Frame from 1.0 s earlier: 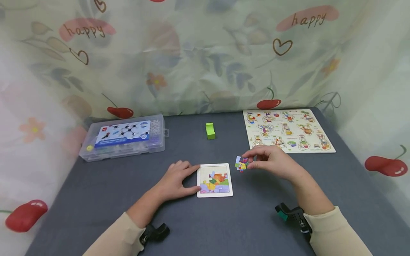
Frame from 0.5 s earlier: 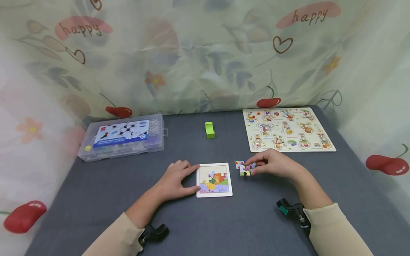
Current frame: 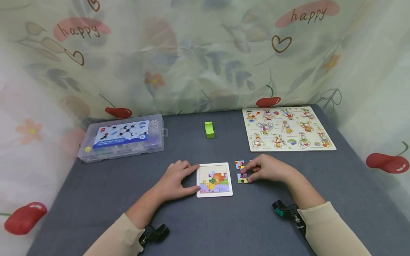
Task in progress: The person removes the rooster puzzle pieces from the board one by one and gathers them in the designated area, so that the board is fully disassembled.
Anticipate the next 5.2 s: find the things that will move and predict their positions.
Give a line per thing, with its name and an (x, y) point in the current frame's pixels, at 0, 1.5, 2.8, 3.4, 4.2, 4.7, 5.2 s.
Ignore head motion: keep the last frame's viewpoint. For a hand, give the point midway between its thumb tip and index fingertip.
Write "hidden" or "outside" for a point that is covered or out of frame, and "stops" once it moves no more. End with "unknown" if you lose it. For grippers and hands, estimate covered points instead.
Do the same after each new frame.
green, orange and blue jigsaw piece: (213, 178) (213, 178) (214, 177) (214, 178) (214, 177) (215, 175) (219, 165)
right hand: (243, 176) (219, 174) (212, 175) (214, 175) (213, 174) (213, 172) (219, 164)

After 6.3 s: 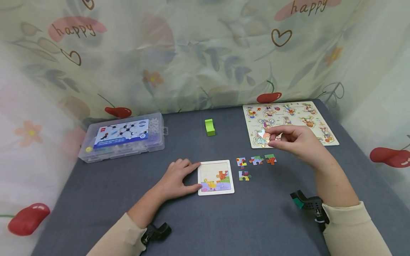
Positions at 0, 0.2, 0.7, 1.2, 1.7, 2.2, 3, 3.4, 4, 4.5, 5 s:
green, orange and blue jigsaw piece: (263, 137) (268, 141) (269, 153) (268, 163) (260, 175) stops
right hand: (266, 138) (270, 142) (270, 153) (268, 161) (260, 173) (261, 173) (271, 154) (262, 147) (238, 155) (222, 171) (225, 175)

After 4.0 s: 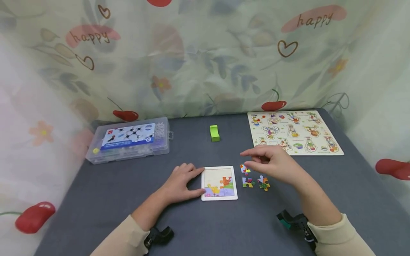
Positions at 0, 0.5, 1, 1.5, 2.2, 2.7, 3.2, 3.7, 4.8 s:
orange jigsaw piece: (226, 181) (226, 181) (226, 180) (227, 181) (227, 178) (237, 164) (253, 153) (271, 151) (278, 177)
right hand: (242, 161) (226, 177) (229, 180) (230, 179) (231, 178) (241, 164) (257, 153) (270, 151) (280, 174)

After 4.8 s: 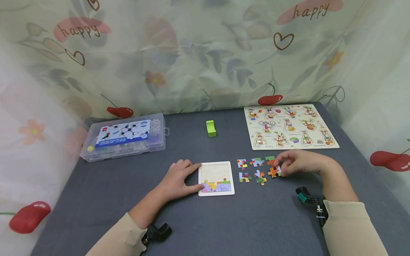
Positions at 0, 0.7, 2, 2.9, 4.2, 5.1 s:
right hand: (276, 169) (279, 161) (211, 179) (206, 184) stops

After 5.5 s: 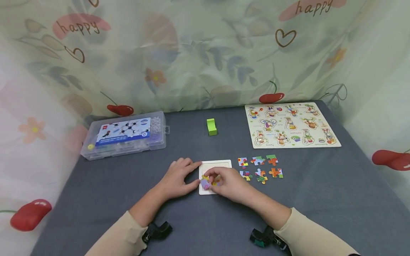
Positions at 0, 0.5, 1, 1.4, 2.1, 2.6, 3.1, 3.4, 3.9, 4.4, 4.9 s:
purple and pink corner jigsaw piece: (206, 183) (210, 176) (237, 178) (253, 186) (247, 194) stops
right hand: (207, 180) (214, 175) (239, 178) (254, 184) (247, 192) (250, 188) (253, 164) (241, 156) (218, 172) (218, 182) (218, 184)

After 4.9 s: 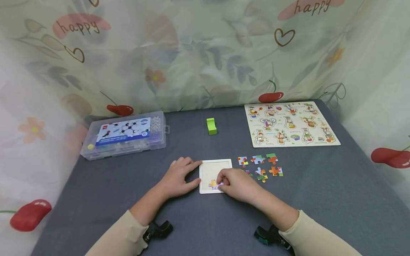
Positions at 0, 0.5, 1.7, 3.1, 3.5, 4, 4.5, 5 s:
yellow and lavender jigsaw piece: (216, 185) (216, 185) (217, 184) (261, 166) (271, 186) (265, 193) stops
right hand: (219, 183) (218, 182) (220, 181) (264, 162) (272, 181) (266, 189) (268, 184) (273, 163)

